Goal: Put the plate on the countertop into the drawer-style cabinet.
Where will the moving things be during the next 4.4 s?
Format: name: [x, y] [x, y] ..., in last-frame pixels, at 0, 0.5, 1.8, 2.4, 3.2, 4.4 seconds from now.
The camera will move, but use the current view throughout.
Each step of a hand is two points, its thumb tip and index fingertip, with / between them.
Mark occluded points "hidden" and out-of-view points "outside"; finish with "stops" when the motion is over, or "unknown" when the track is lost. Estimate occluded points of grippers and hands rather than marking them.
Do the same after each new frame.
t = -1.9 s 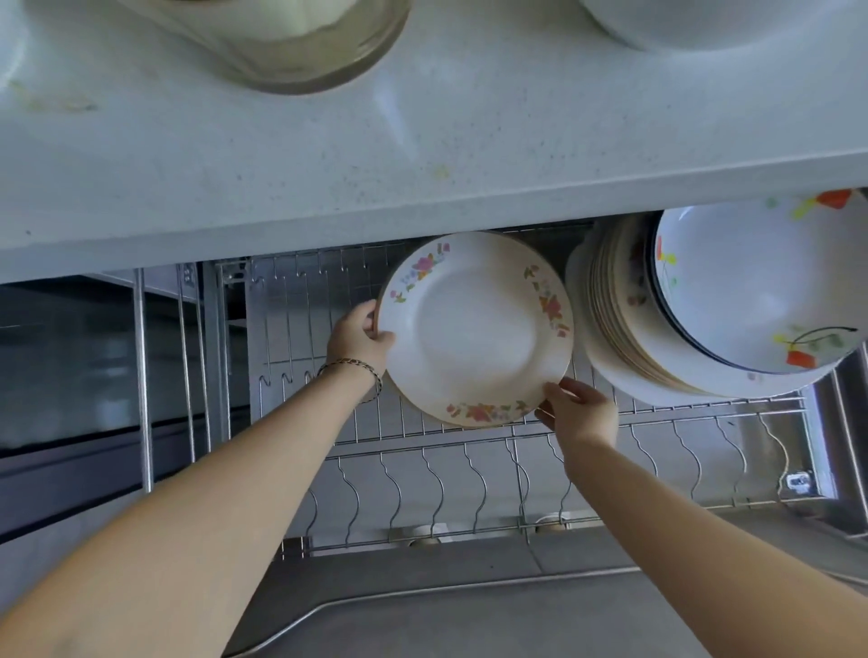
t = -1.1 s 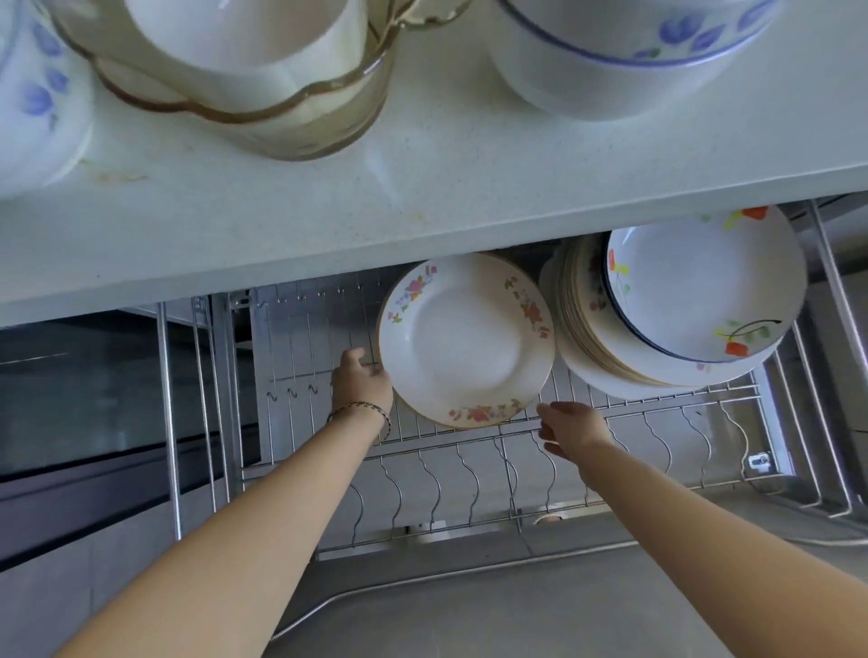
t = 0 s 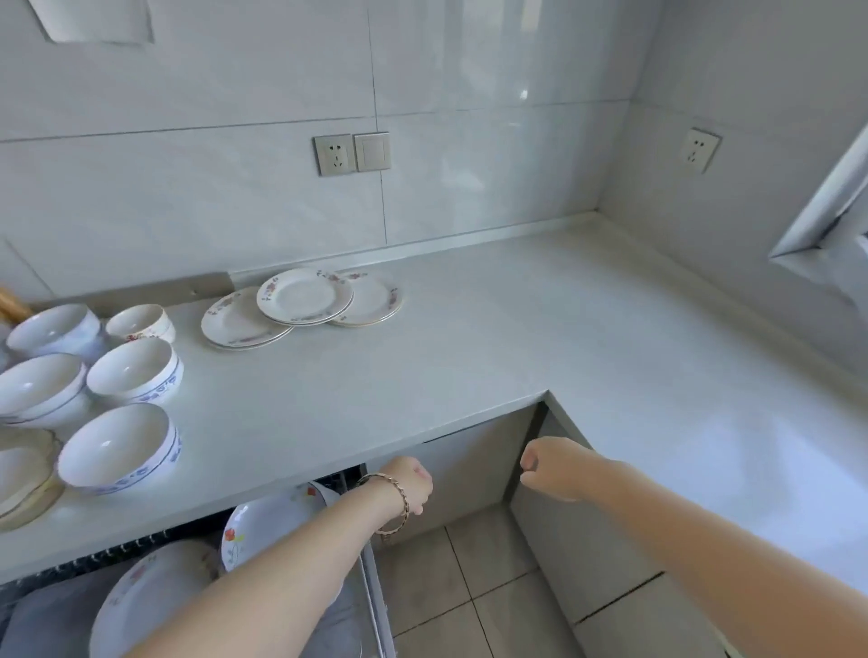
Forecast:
stack of white floral plates: [304, 296] [304, 296] [310, 298] [262, 400] outside [165, 610]
left hand: [418, 482]/[431, 488] [350, 380]/[362, 380] [293, 325]/[280, 322] [241, 457]/[218, 452] outside outside/[90, 645]
right hand: [526, 467]/[521, 459] [476, 359]/[472, 360] [344, 291]/[341, 291] [309, 378]/[301, 369] [209, 640]/[221, 623] [192, 634]/[211, 622]

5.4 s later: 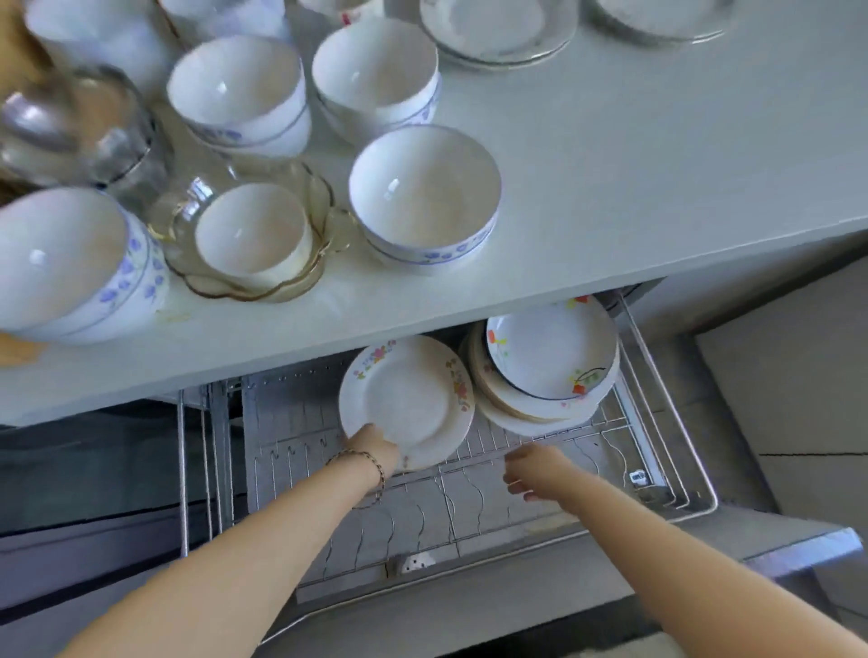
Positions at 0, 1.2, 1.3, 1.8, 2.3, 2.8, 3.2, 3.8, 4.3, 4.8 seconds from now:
stack of white floral plates: [665, 11] [665, 11] [665, 11] [665, 11] [663, 4] [718, 50] [738, 258] [597, 451] [460, 470] [415, 420]
left hand: [382, 443]/[387, 448] outside outside [723, 37]/[727, 42] [644, 40]/[628, 39] [699, 123]/[674, 112] [731, 371]/[712, 348] [546, 564]/[537, 538] [390, 532]/[378, 502] [357, 457]/[349, 437]
right hand: [511, 471]/[505, 467] outside outside outside outside/[714, 4] [786, 16]/[776, 1] [840, 213]/[801, 210] [688, 424]/[667, 420] [533, 475]/[532, 470] [464, 435]/[466, 425]

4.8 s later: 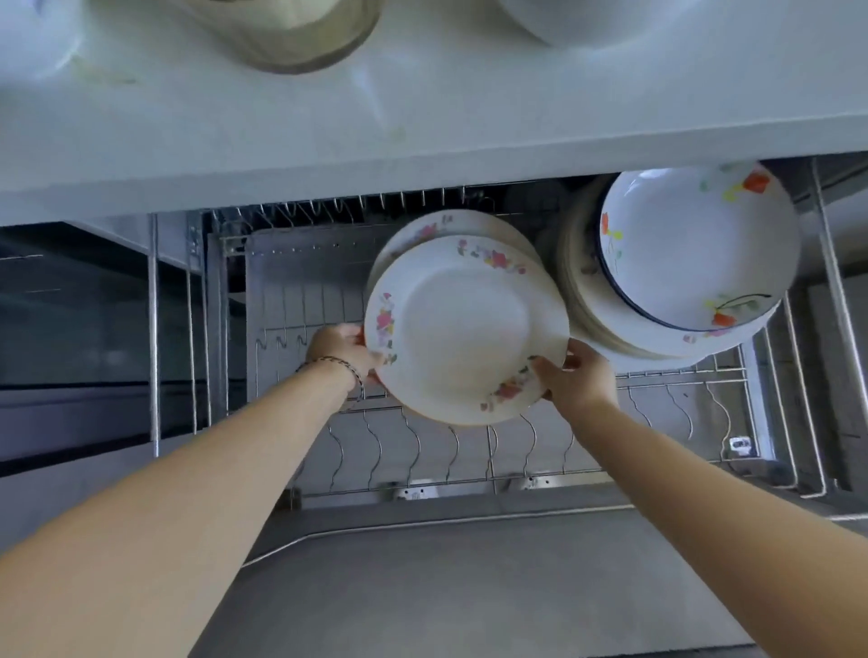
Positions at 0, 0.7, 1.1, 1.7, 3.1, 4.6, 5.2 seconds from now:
stack of white floral plates: [467, 328] [459, 293] [458, 293] [460, 304] hidden hidden [440, 309]
left hand: [386, 365]/[376, 338] [377, 319]/[376, 291] [388, 323]/[382, 316] [389, 335]/[379, 332] unknown
right hand: [532, 359]/[535, 345] [522, 340]/[526, 329] [505, 351]/[505, 351] [510, 355]/[515, 366] unknown

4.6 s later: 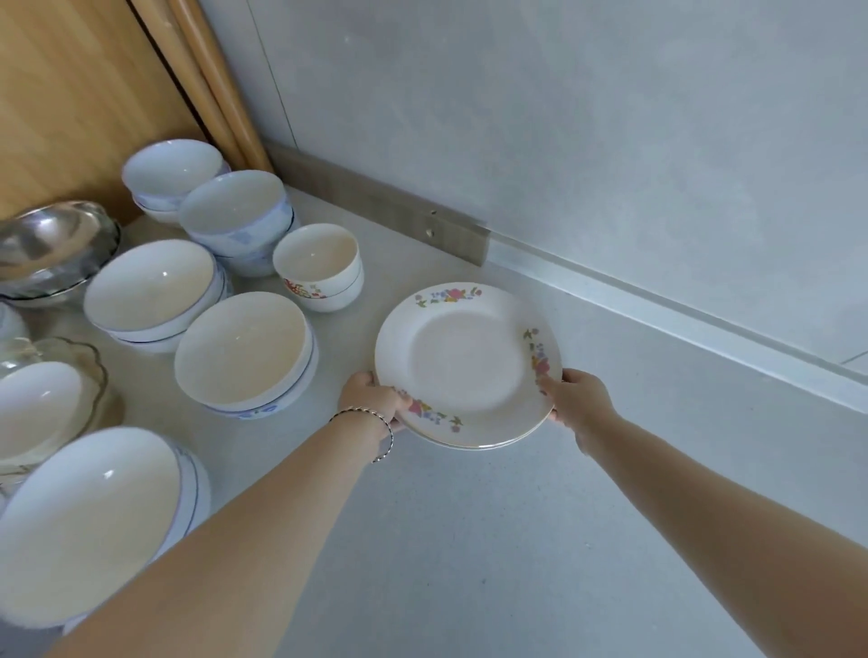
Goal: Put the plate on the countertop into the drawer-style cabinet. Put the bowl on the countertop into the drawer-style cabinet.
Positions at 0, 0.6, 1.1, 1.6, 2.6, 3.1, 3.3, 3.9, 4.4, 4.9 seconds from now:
stack of white floral plates: [468, 364] outside hidden hidden outside [118, 624] [122, 616] [144, 603] [122, 615] [122, 615]
left hand: [408, 408]/[403, 384] outside unknown
right hand: [539, 377]/[533, 390] outside unknown

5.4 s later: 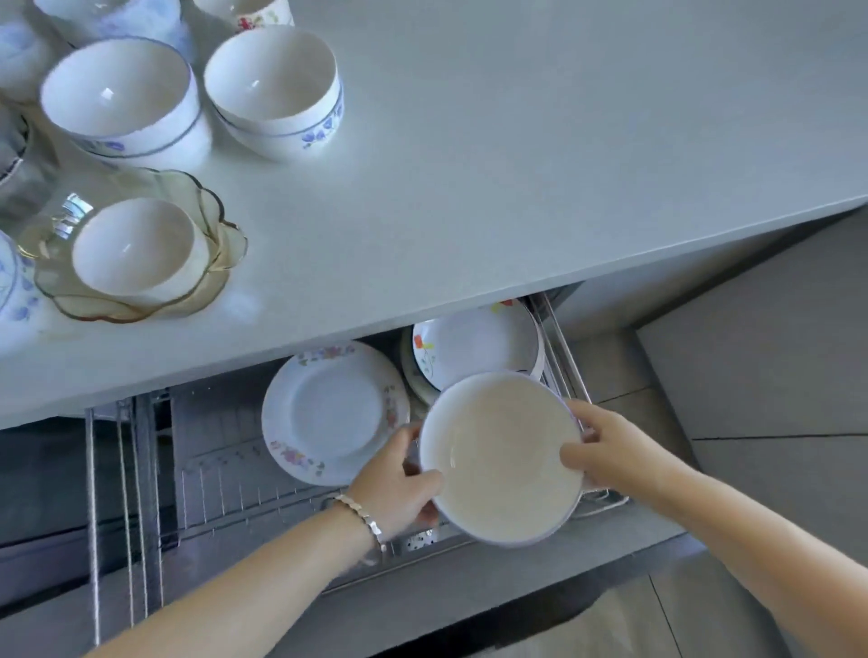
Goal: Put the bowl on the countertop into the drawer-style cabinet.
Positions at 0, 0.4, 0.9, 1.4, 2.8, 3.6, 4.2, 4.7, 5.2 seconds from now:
stack of blue-flowered white bowls: [502, 459] [521, 477] [544, 471] [552, 469] [562, 461] stops
scalloped glass dish with small white bowl: [138, 251] [138, 251] hidden hidden [193, 418] [203, 434] [204, 424] stops
left hand: [434, 479]/[435, 430] [484, 493]/[478, 465] [502, 476]/[500, 442] [504, 465]/[482, 448] [127, 504]/[140, 411] [89, 531]/[113, 515] [95, 526]/[114, 516] [92, 527]/[111, 516] outside
right hand: [568, 458]/[527, 411] [570, 470]/[551, 451] [587, 437]/[573, 426] [567, 422]/[556, 417] [228, 441]/[250, 396] [223, 469]/[253, 436] [232, 439]/[243, 422] [235, 448]/[228, 450] outside/[26, 318]

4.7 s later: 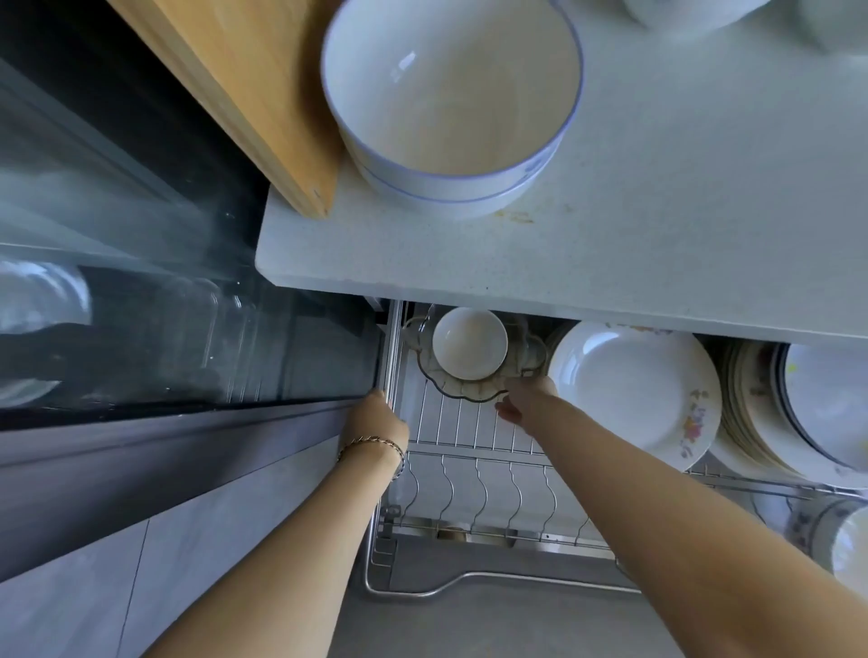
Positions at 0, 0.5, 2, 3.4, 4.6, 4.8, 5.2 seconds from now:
stack of blue-flowered white bowls: [453, 92] [453, 92] outside outside outside stops
stack of blue-flowered white bowls: outside outside outside hidden outside [732, 4] outside
left hand: [376, 420]/[382, 411] [370, 178]/[358, 154] outside/[867, 556] outside/[825, 514] [551, 157]/[566, 157] [594, 134]/[603, 146] outside
right hand: [502, 387]/[503, 389] [598, 172]/[588, 185] outside outside outside [798, 55]/[767, 64] outside

